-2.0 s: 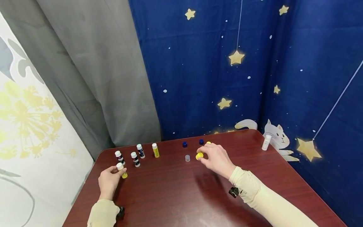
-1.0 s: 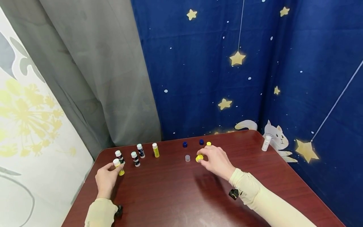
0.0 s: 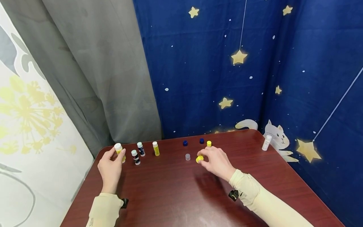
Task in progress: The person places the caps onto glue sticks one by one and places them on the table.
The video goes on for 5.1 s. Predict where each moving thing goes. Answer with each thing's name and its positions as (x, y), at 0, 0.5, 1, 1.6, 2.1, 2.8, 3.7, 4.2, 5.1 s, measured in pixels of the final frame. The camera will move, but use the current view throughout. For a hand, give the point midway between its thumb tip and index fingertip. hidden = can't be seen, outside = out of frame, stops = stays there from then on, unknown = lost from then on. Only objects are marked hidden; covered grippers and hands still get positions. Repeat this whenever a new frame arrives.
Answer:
yellow glue stick: (120, 153) (128, 147) (139, 149) (156, 155) (163, 158) (168, 158) (171, 160) stops
yellow cap: (200, 159) (199, 160) (200, 160) (200, 159) (198, 154) (191, 148) (183, 151) (181, 154) (180, 156)
left hand: (116, 148) (125, 144) (139, 147) (157, 153) (165, 156) (168, 157) (171, 159) stops
right hand: (194, 160) (195, 161) (195, 161) (195, 160) (193, 155) (186, 149) (179, 151) (177, 154) (176, 157)

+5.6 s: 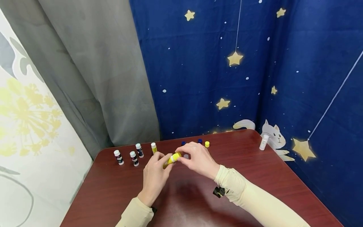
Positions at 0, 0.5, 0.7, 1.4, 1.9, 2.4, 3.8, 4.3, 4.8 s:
yellow glue stick: (170, 160) (171, 161) (171, 160) (172, 161) (171, 162) (172, 161) (173, 154) (185, 143) (200, 134)
yellow cap: (176, 156) (177, 157) (177, 157) (176, 158) (175, 158) (176, 158) (181, 148) (193, 137) (207, 129)
right hand: (172, 157) (173, 158) (173, 158) (172, 159) (172, 160) (173, 159) (175, 150) (187, 139) (202, 130)

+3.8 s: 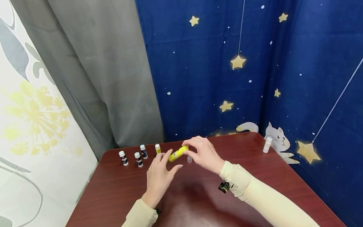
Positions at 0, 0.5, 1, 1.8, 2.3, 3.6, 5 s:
yellow glue stick: (177, 154) (189, 143) (203, 134) (226, 129) (242, 130) (256, 143) (259, 145)
yellow cap: (185, 149) (196, 138) (210, 129) (232, 123) (246, 124) (258, 136) (261, 138)
right hand: (179, 150) (191, 140) (206, 131) (229, 125) (244, 124) (257, 138) (258, 140)

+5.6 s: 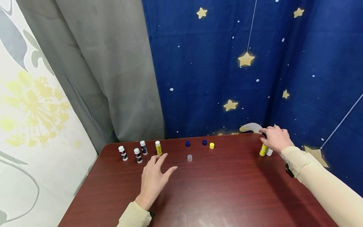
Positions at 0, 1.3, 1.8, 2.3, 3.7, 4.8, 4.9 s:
dark-labelled glue stick: (138, 156) (138, 156) (138, 156) (138, 156) (138, 155) (140, 145) (142, 144)
left hand: (168, 161) (165, 159) (155, 154) (136, 148) (135, 154) (140, 142) (141, 142)
right hand: (257, 135) (211, 146) (205, 156) (210, 158) (214, 167) (212, 169) (212, 169)

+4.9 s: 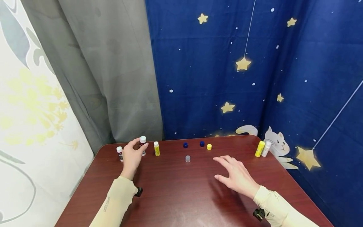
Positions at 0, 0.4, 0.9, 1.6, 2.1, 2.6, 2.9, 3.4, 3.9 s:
dark-labelled glue stick: (142, 144) (147, 142) (157, 146) (163, 152) (164, 151) (161, 151) (161, 151) (161, 152) (160, 149)
left hand: (141, 142) (147, 141) (158, 146) (165, 151) (166, 151) (164, 151) (164, 152) (164, 152) (162, 149)
right hand: (211, 169) (211, 169) (210, 166) (201, 142) (188, 136) (183, 141) (181, 144) (181, 146) (179, 144)

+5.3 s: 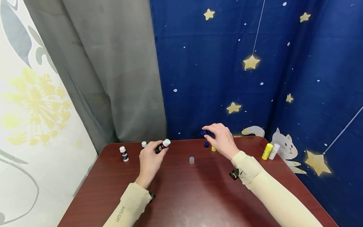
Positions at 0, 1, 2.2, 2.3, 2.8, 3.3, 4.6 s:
dark-labelled glue stick: (162, 146) (161, 146) (171, 149) (172, 149) (173, 151) stops
dark blue cap: (204, 133) (203, 135) (185, 142) (184, 143) (182, 146) (180, 148) (181, 150)
left hand: (163, 146) (161, 144) (170, 148) (170, 149) (172, 150) (173, 151) (175, 152)
right hand: (200, 133) (199, 134) (181, 142) (180, 143) (178, 145) (177, 147) (178, 149)

